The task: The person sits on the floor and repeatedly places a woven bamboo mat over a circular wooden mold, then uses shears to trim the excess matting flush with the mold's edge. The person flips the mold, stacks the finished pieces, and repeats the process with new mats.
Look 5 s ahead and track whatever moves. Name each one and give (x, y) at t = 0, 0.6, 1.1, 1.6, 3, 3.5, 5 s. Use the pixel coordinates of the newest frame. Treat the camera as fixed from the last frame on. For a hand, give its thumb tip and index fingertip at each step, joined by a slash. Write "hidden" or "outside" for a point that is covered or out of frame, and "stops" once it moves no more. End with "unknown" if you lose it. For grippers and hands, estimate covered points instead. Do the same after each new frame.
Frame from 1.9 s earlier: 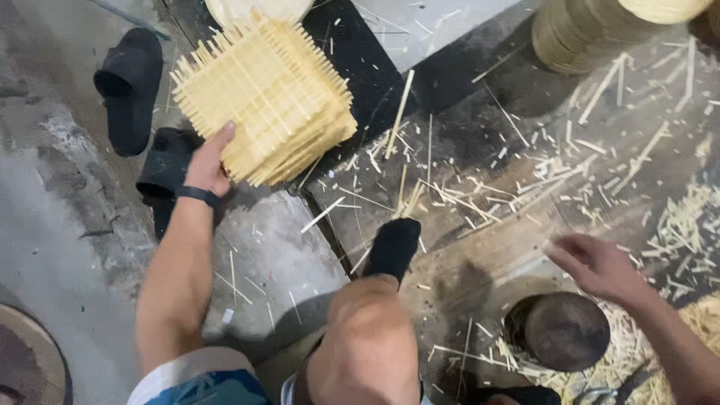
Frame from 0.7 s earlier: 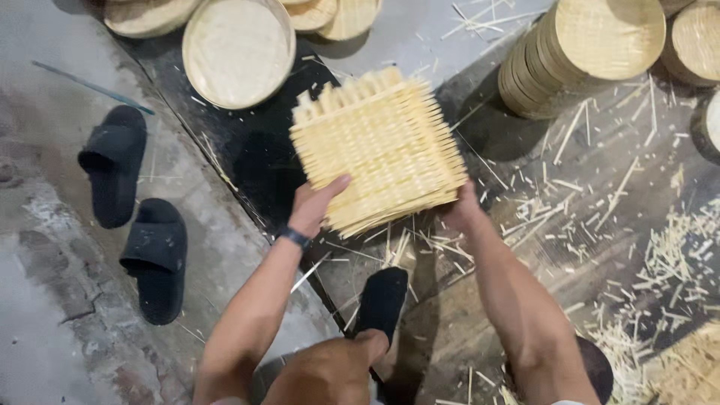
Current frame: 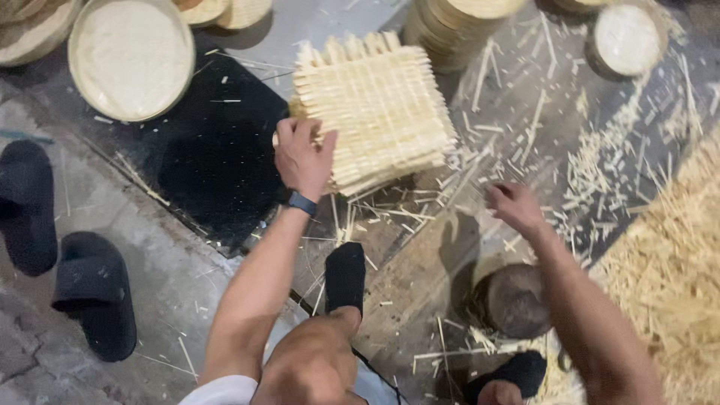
stack of square woven bamboo mats: (371, 115) (380, 153) stops
woven bamboo mat: hidden (357, 85) (557, 308) (519, 290) (555, 307) stops
metal shears: hidden (577, 311) (610, 342) stops
left hand: (334, 138)/(313, 127) (301, 40)/(281, 26) (486, 256)/(483, 247) (460, 256)/(455, 246) (429, 168)/(430, 164) (461, 182)/(472, 174) (691, 385)/(672, 402)
right hand: (491, 192)/(492, 188) (590, 351)/(585, 339) (571, 326)/(549, 316) (528, 303)/(533, 309) outside outside outside

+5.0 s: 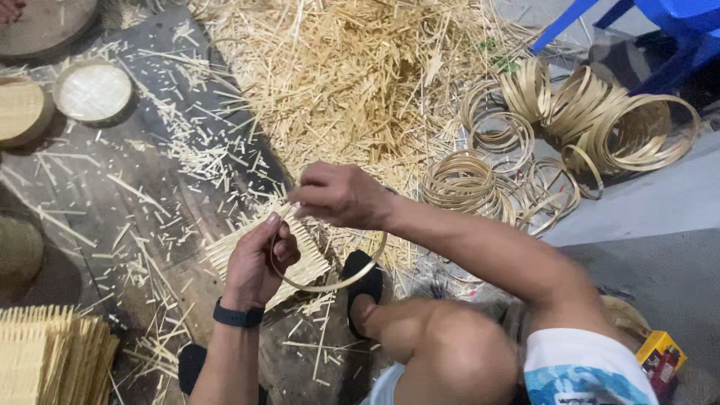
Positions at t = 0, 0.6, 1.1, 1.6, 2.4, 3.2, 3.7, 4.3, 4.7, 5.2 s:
thin bamboo hoop: (327, 242) (318, 288) (244, 224) (257, 235) (259, 241) (268, 240) (285, 244) stops
left hand: (272, 217)/(285, 236) (227, 220)/(264, 251) (192, 239)/(236, 234) (197, 241)/(212, 251) (196, 246)/(208, 260) (218, 253)/(228, 259) (255, 266)/(252, 266) (261, 265)/(254, 265) stops
right hand: (297, 218)/(290, 204) (257, 275)/(257, 261) (256, 270)/(266, 258) (285, 174)/(284, 202) (291, 191)/(305, 222) (298, 207)/(300, 212) (312, 221)/(312, 213) (313, 219)/(313, 216) (313, 220)/(313, 217) (319, 221)/(321, 217)

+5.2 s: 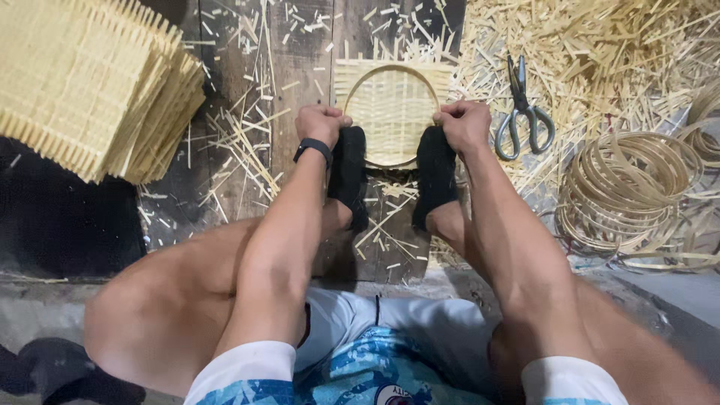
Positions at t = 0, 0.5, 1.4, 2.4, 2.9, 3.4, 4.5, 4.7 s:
woven bamboo mat: (393, 113) (397, 111) (397, 115) (395, 120) (393, 117) (381, 129) (385, 123) (386, 96)
thin bamboo hoop: (391, 116) (395, 115) (394, 117) (393, 121) (390, 118) (381, 129) (385, 126) (384, 98)
left hand: (348, 121)/(339, 117) (386, 71)/(384, 64) (392, 65)/(390, 60) (388, 70)/(386, 68) (385, 72)/(386, 69) (380, 83)/(380, 85) (352, 115)/(347, 100) (369, 96)/(352, 63)
right hand: (438, 115)/(443, 112) (399, 147)/(403, 169) (389, 159)/(386, 168) (382, 169)/(387, 179) (404, 123)/(408, 122) (405, 73)/(400, 86) (520, 67)/(522, 67) (614, 107)/(620, 106)

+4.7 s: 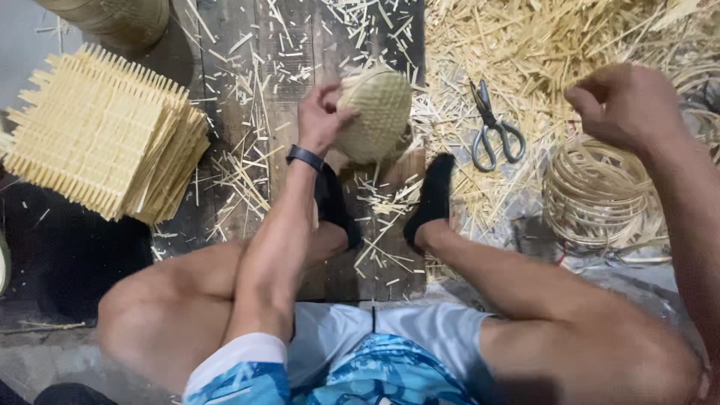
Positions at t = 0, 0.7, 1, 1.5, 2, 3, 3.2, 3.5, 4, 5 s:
woven bamboo mat: (371, 114) (384, 148) (379, 141) (379, 141) (382, 129) (388, 134) (385, 136) hidden hidden hidden
metal shears: (492, 126) (492, 126) (492, 126) (484, 115) (483, 167) (441, 138) (437, 138) (430, 131) stops
thin bamboo hoop: (369, 115) (373, 128) (375, 135) (378, 144) (381, 133) (387, 138) (385, 140) (388, 139) (383, 145) (378, 142)
left hand: (356, 114)/(339, 90) (341, 169)/(344, 164) (306, 140)/(309, 131) (397, 169)/(370, 123) (400, 162)/(380, 112) (390, 177)/(400, 122) (385, 178)/(395, 123) (399, 169)/(385, 117) (377, 175)/(396, 126) (374, 170)/(386, 120)
right hand: (565, 98)/(575, 97) (371, 177)/(371, 125) (365, 168)/(363, 130) (467, 138)/(490, 124) (467, 177)/(480, 179) (449, 147)/(466, 140) (450, 147)/(463, 138) (443, 148)/(460, 134) (444, 142)/(461, 135) (445, 140)/(460, 134)

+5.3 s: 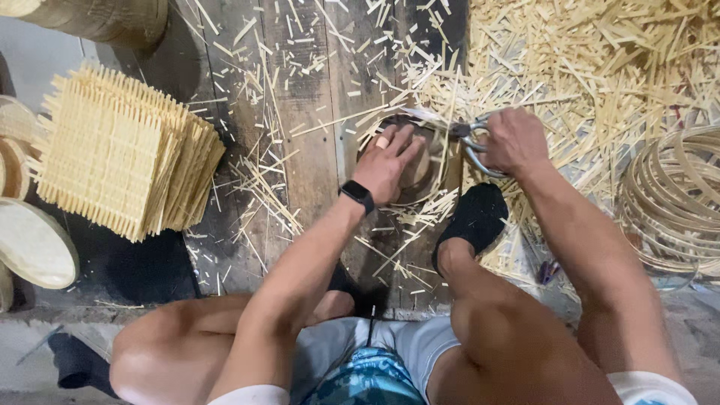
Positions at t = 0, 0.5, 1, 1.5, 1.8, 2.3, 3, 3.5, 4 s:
round dark wooden mold: (402, 159) (400, 155) (403, 157) (402, 163) (405, 163) (401, 173) (423, 162) stops
metal shears: (465, 133) (469, 132) (472, 135) (472, 138) (463, 136) (497, 137) (537, 132) stops
thin bamboo hoop: (402, 159) (400, 155) (403, 157) (402, 163) (405, 163) (401, 173) (423, 162) stops
left hand: (399, 184)/(420, 134) (416, 188)/(408, 127) (420, 193)/(420, 132) (406, 202)/(432, 149) (398, 203)/(436, 157) (419, 201)/(417, 148) (428, 120)/(425, 113) (425, 119)/(417, 116) (382, 156)/(379, 157)
right hand: (486, 140)/(504, 131) (487, 143)/(507, 133) (487, 143)/(508, 135) (482, 152)/(511, 139) (476, 150)/(499, 137) (488, 142)/(499, 152) (466, 160)/(470, 158) (465, 155)/(471, 158) (473, 164)/(475, 167)

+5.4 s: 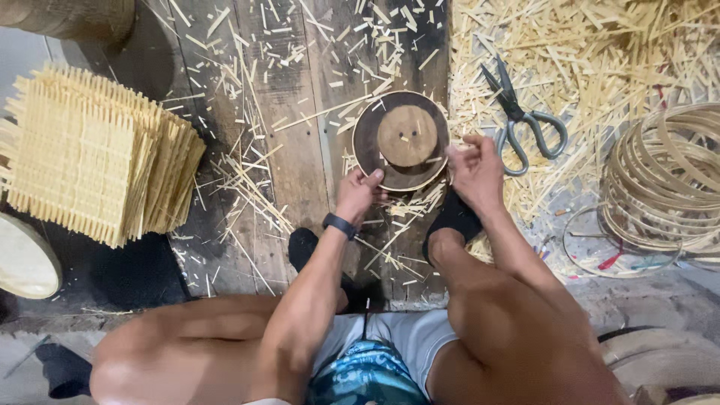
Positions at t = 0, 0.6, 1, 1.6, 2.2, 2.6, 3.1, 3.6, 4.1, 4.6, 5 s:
woven bamboo mat: hidden (381, 126) (349, 121) hidden hidden hidden hidden hidden hidden hidden hidden
woven bamboo mat: hidden hidden hidden hidden (64, 142) (65, 139) (234, 86) (384, 128) (387, 126) (376, 131) (376, 131)
round dark wooden mold: (401, 141) (402, 139) (452, 149) (385, 138) (372, 138) (373, 136) (373, 136) hidden hidden hidden hidden
thin bamboo hoop: (401, 141) (383, 125) (349, 121) hidden hidden hidden hidden hidden hidden hidden hidden
left hand: (380, 168)/(380, 172) (349, 122)/(354, 117) (315, 131)/(316, 126) (359, 133)/(352, 127) (139, 155)/(106, 156) (87, 147)/(89, 144) (262, 136)/(265, 120) (348, 141)/(325, 130) (343, 135)/(336, 129) (292, 137)/(281, 130) (285, 133)/(270, 122)
right hand: (442, 153)/(463, 142) (418, 144)/(429, 126) (475, 158)/(469, 137) (428, 140)/(414, 142) (414, 151)/(414, 165) (424, 155)/(422, 170) (462, 129)/(437, 137) (425, 131)/(436, 124) (424, 129)/(441, 121) outside outside

